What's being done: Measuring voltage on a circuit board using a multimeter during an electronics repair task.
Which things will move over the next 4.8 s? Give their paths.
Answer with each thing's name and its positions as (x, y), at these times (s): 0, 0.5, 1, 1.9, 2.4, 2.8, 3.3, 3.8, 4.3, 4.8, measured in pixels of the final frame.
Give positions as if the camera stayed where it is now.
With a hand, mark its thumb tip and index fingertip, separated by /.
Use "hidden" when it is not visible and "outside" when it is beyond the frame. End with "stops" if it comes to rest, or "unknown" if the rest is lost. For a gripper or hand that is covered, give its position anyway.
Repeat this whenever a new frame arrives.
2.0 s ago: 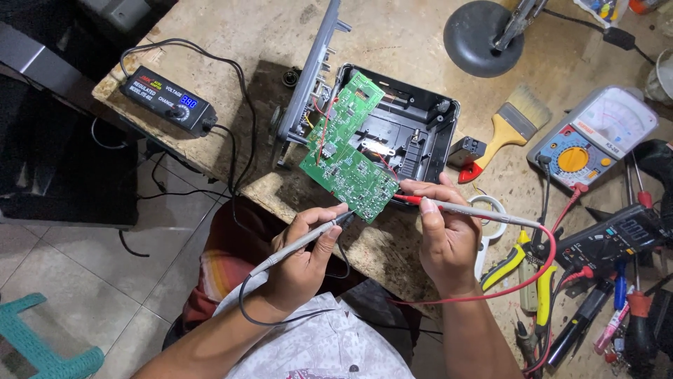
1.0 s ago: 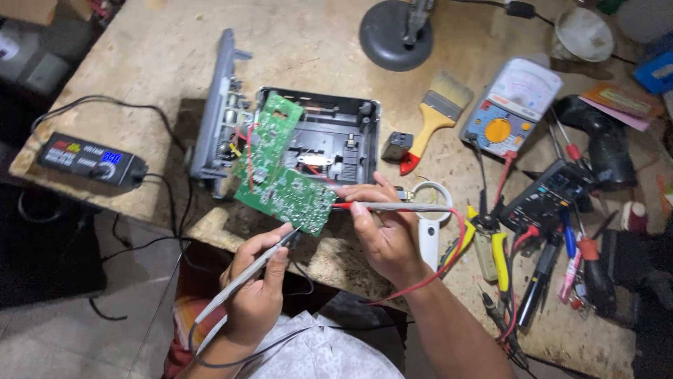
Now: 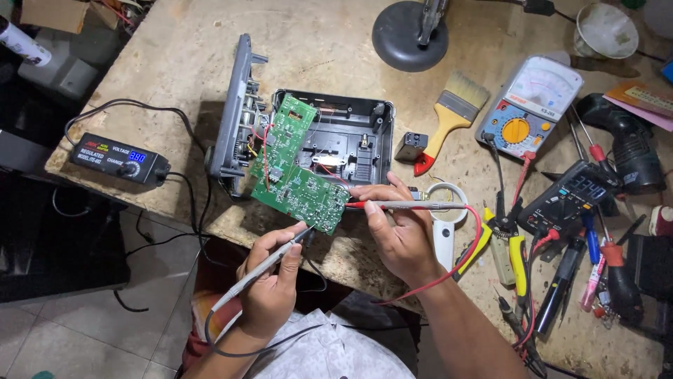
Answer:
red multimeter probe: (402, 205) (399, 206) (398, 209) (400, 207) (400, 207) (400, 207) (397, 205) (430, 193) (462, 193) (450, 191)
black multimeter probe: (264, 266) (262, 267) (266, 265) (263, 266) (264, 266) (263, 267) (265, 264) (266, 266) (262, 278) (249, 265)
left hand: (296, 247)/(293, 236) (296, 247)/(293, 236) (294, 248)/(290, 239) (296, 246)/(293, 236) (296, 247)/(293, 237) (296, 247)/(293, 237) (294, 247)/(290, 237) (294, 251)/(291, 239) (276, 262)/(284, 249) (308, 244)/(296, 269)
right hand: (368, 204)/(360, 201) (369, 205)/(359, 202) (370, 208)/(360, 204) (368, 205)/(360, 202) (368, 206)/(358, 202) (369, 207)/(358, 201) (368, 207)/(359, 201) (408, 188)/(381, 190) (441, 180)/(427, 171) (430, 180)/(419, 170)

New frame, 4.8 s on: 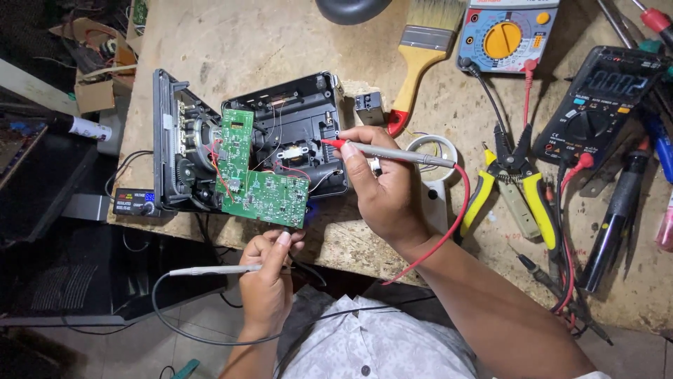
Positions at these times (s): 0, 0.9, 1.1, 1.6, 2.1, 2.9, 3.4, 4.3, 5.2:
red multimeter probe: (382, 153) (357, 178) (344, 183) (336, 193) (337, 189) (330, 204) (353, 184) (436, 211) (341, 191)
black multimeter probe: (226, 270) (211, 262) (210, 262) (210, 262) (210, 262) (219, 263) (223, 262) (232, 260) (224, 271)
green circuit board: (253, 184) (238, 175) (239, 176) (240, 177) (237, 176) (243, 177) (246, 180) (257, 182) (256, 183)
white magnifying glass: (433, 181) (433, 181) (433, 181) (433, 181) (433, 181) (433, 181) (433, 181) (425, 183) (326, 221)
left hand: (285, 238)/(275, 265) (251, 232)/(243, 259) (252, 232)/(243, 258) (254, 232)/(244, 257) (252, 232)/(241, 257) (267, 231)/(257, 258) (276, 233)/(264, 256) (280, 237)/(264, 262) (270, 234)/(252, 255)
right hand: (349, 148)/(340, 140) (326, 181)/(314, 173) (312, 184)/(311, 178) (306, 196)/(302, 189) (308, 190)/(306, 181) (303, 199)/(295, 191) (325, 167)/(319, 149) (402, 212)/(435, 199) (330, 237)/(321, 204)

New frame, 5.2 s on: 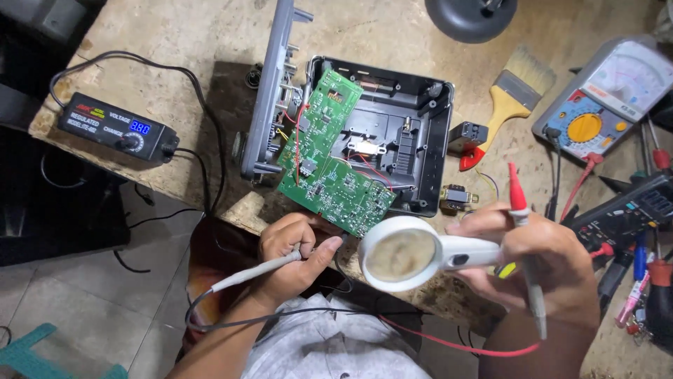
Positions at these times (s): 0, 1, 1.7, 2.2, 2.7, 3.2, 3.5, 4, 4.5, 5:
black multimeter probe: (263, 270) (252, 272) (249, 264) (249, 263) (249, 264) (249, 264) (249, 264) (248, 266) (263, 269) (261, 272)
white magnifying glass: (440, 253) (497, 310) (486, 324) (492, 325) (488, 321) (495, 327) (503, 327) (526, 342) (487, 331) (480, 322)
left hand: (336, 238)/(301, 257) (337, 242)/(303, 257) (341, 247)/(298, 256) (341, 248)/(298, 255) (340, 248)/(299, 256) (341, 248)/(298, 256) (340, 248)/(298, 257) (338, 252)/(296, 257) (346, 253)/(304, 257) (346, 252)/(303, 258)
right hand: (464, 279)/(502, 252) (560, 307)/(508, 278) (541, 327)/(515, 292) (544, 323)/(521, 297) (544, 335)/(519, 290) (550, 340)/(522, 304) (540, 340)/(523, 310) (546, 355)/(540, 324) (526, 335)/(519, 317) (539, 342)/(516, 290)

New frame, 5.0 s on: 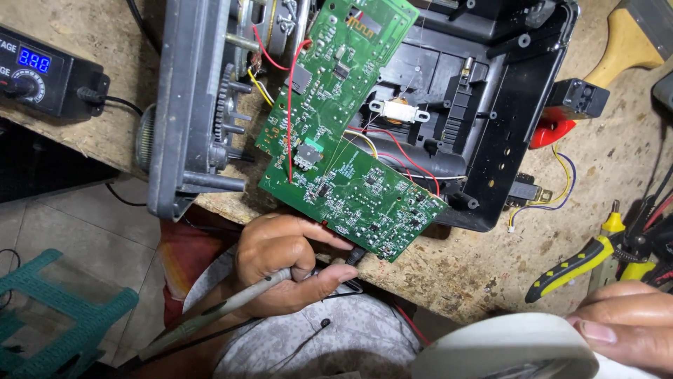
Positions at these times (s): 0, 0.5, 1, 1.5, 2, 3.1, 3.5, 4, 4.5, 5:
red multimeter probe: hidden hidden hidden hidden hidden hidden outside outside (621, 201) (643, 206)
black multimeter probe: (231, 303) (228, 305) (231, 305) (231, 305) (231, 306) (233, 306) (235, 304) (211, 320) (193, 322) (234, 301)
green circuit board: (341, 158) (341, 157) (341, 157) (341, 156) (342, 156) (343, 150) (341, 147) (348, 172) stops
white magnifying glass: (515, 350) (523, 344) (524, 341) (530, 339) (534, 335) (583, 306) outside outside (621, 179) (635, 196)
left hand: (355, 273)/(293, 279) (354, 273)/(294, 281) (354, 273)/(294, 280) (356, 271)/(297, 279) (355, 272)/(296, 280) (355, 269)/(299, 282) (355, 271)/(299, 288) (282, 301)/(315, 287) (204, 329)/(294, 282) (297, 301)/(303, 265)
right hand: outside/(576, 326) outside/(575, 342) outside/(572, 329) outside/(572, 327) outside/(575, 308) (571, 330)/(632, 328) outside (641, 180)/outside (583, 191)/(625, 196) (593, 180)/(641, 196)

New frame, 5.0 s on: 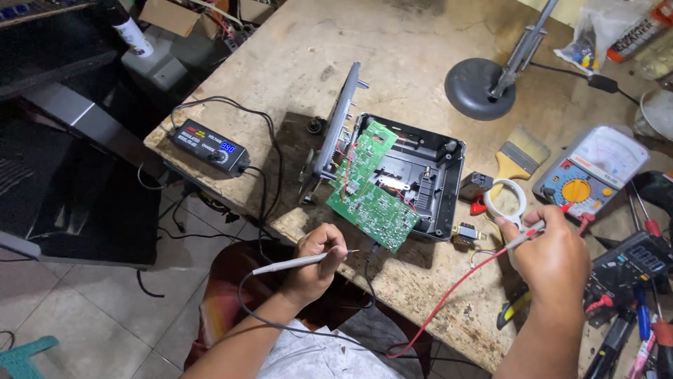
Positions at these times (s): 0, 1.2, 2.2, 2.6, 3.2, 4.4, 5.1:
red multimeter probe: (529, 233) (530, 230) (514, 195) (479, 194) (471, 194) (448, 159) (447, 161)
black multimeter probe: (302, 261) (307, 279) (340, 248) (355, 242) (367, 243) stops
white magnifying glass: (512, 217) (532, 216) stops
left hand: (343, 250)/(340, 253) (332, 251)/(343, 228) (372, 242)/(370, 225) (387, 228)/(384, 218) (398, 226)/(391, 222) stops
right hand: (499, 219)/(528, 229) (523, 219)/(527, 195) (474, 186)/(465, 187) (446, 191)/(434, 198) (440, 192)/(427, 201) (418, 177)/(413, 194) (417, 180)/(414, 194)

